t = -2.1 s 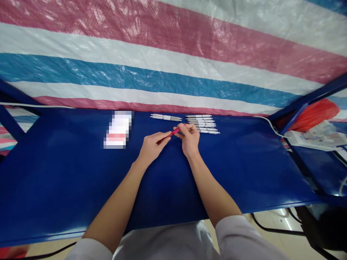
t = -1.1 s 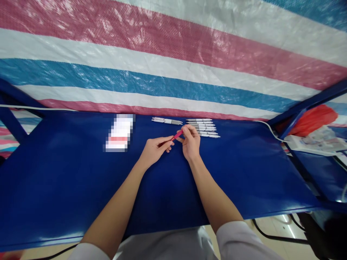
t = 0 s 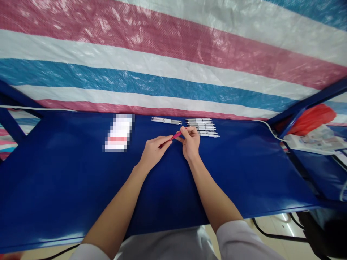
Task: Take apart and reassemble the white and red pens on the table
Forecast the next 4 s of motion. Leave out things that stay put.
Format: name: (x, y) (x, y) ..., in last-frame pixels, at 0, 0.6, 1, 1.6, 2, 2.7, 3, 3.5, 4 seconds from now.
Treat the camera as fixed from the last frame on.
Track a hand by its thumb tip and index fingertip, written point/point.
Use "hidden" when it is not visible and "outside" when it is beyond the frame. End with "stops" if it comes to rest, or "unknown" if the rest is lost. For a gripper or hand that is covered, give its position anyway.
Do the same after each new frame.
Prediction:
red pen: (173, 138) (172, 138) (173, 139) (173, 138) (174, 138) (173, 138) (172, 139) (174, 138) (165, 131)
left hand: (172, 142)/(174, 136) (172, 142)/(173, 135) (172, 141)/(174, 137) (173, 142)/(174, 136) (173, 143)/(176, 139) (172, 142)/(173, 137) (171, 141)/(175, 144) (174, 143)/(175, 139) (168, 134)/(166, 133)
right hand: (182, 127)/(186, 130) (182, 127)/(184, 130) (184, 128)/(185, 128) (183, 127)/(185, 130) (182, 128)/(183, 125) (182, 127)/(183, 126) (182, 128)/(182, 125) (183, 128)/(183, 126) (181, 129)/(180, 126)

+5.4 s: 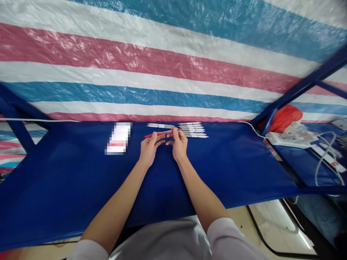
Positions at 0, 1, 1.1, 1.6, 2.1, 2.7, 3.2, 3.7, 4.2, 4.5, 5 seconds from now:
red pen: (160, 134) (183, 135) (182, 136) (179, 136) (180, 136) (180, 136) (179, 136) (180, 136) (180, 137) (177, 138) (175, 141)
left hand: (157, 131)/(163, 134) (163, 148)/(161, 139) stops
right hand: (174, 129)/(171, 129) (202, 132)/(196, 137) (200, 132)/(195, 137) (196, 132)/(193, 137) (197, 134)/(194, 138) (199, 133)/(193, 137) (196, 134)/(193, 138) (198, 134)/(194, 138) (200, 134)/(192, 138) (199, 133)/(190, 139) (194, 130)/(189, 135)

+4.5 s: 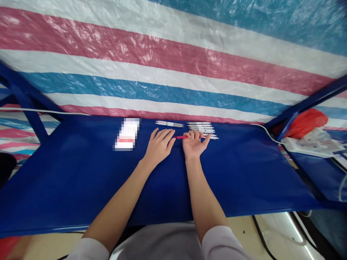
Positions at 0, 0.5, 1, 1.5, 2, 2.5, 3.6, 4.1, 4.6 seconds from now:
red pen: (188, 137) (186, 139) (177, 140) (180, 142) (199, 138) (202, 138) (204, 139) stops
left hand: (174, 139)/(177, 132) (175, 141)/(176, 140) (172, 140)/(173, 140) (178, 142)/(178, 141) (177, 145)/(176, 137) (177, 145)/(176, 137) (174, 148)/(173, 140) (168, 148)/(167, 139) (164, 140)/(164, 131)
right hand: (211, 134)/(202, 139) (206, 130)/(201, 134) (184, 144)/(177, 140) (188, 143)/(181, 142) (201, 140)/(195, 138) (205, 139)/(200, 137) (202, 140)/(198, 138) (182, 144)/(178, 139) (174, 146)/(171, 139)

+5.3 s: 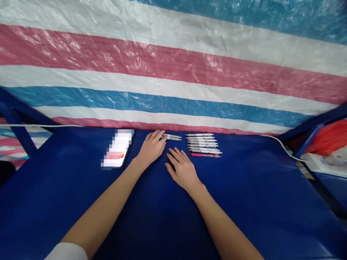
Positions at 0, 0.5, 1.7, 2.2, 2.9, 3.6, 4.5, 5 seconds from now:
white pen: (169, 138) (167, 139) (164, 164) (165, 156) (167, 159) stops
left hand: (165, 142)/(168, 137) (164, 141)/(168, 140) (162, 167)/(165, 161) (168, 158)/(168, 154) (168, 161)/(169, 157) stops
right hand: (168, 163)/(166, 153) (168, 164)/(166, 154) (176, 155)/(175, 152) (176, 147)/(177, 144) (175, 147)/(177, 147) (176, 148)/(176, 144) stops

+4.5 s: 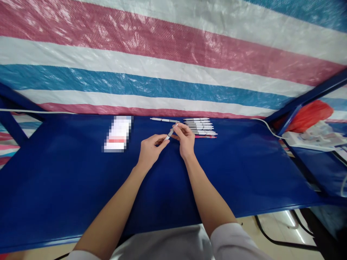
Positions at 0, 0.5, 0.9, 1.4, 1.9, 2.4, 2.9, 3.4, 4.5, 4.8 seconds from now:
left hand: (169, 141)/(169, 137) (170, 142)/(169, 137) (169, 142)/(169, 138) (170, 142)/(170, 139) (170, 143)/(172, 142) (172, 145)/(171, 140) (171, 143)/(172, 141) (171, 146)/(172, 145) (170, 144)/(171, 142) (170, 142)/(171, 138)

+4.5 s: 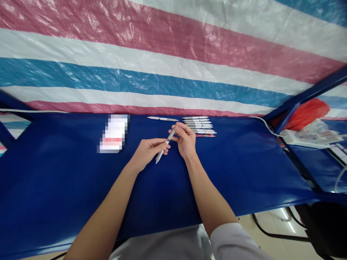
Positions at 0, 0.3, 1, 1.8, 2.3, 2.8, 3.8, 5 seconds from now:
white pen: (166, 144) (165, 142) (165, 138) (163, 141) (161, 141) (162, 134) (168, 133) (158, 139)
grey pen grip section: hidden hidden hidden (173, 129) (176, 118) (189, 126) hidden hidden
left hand: (168, 144)/(169, 142) (169, 142)/(170, 138) (167, 140)/(168, 138) (165, 141)/(167, 139) (165, 138)/(167, 138) (165, 134)/(166, 133) (170, 136)/(170, 133) (162, 140)/(162, 135)
right hand: (176, 127)/(176, 123) (176, 127)/(176, 123) (176, 128)/(177, 123) (178, 123)/(179, 120) (181, 110)/(184, 108) (191, 122)/(191, 119) (188, 138)/(183, 137) (173, 130)/(172, 128)

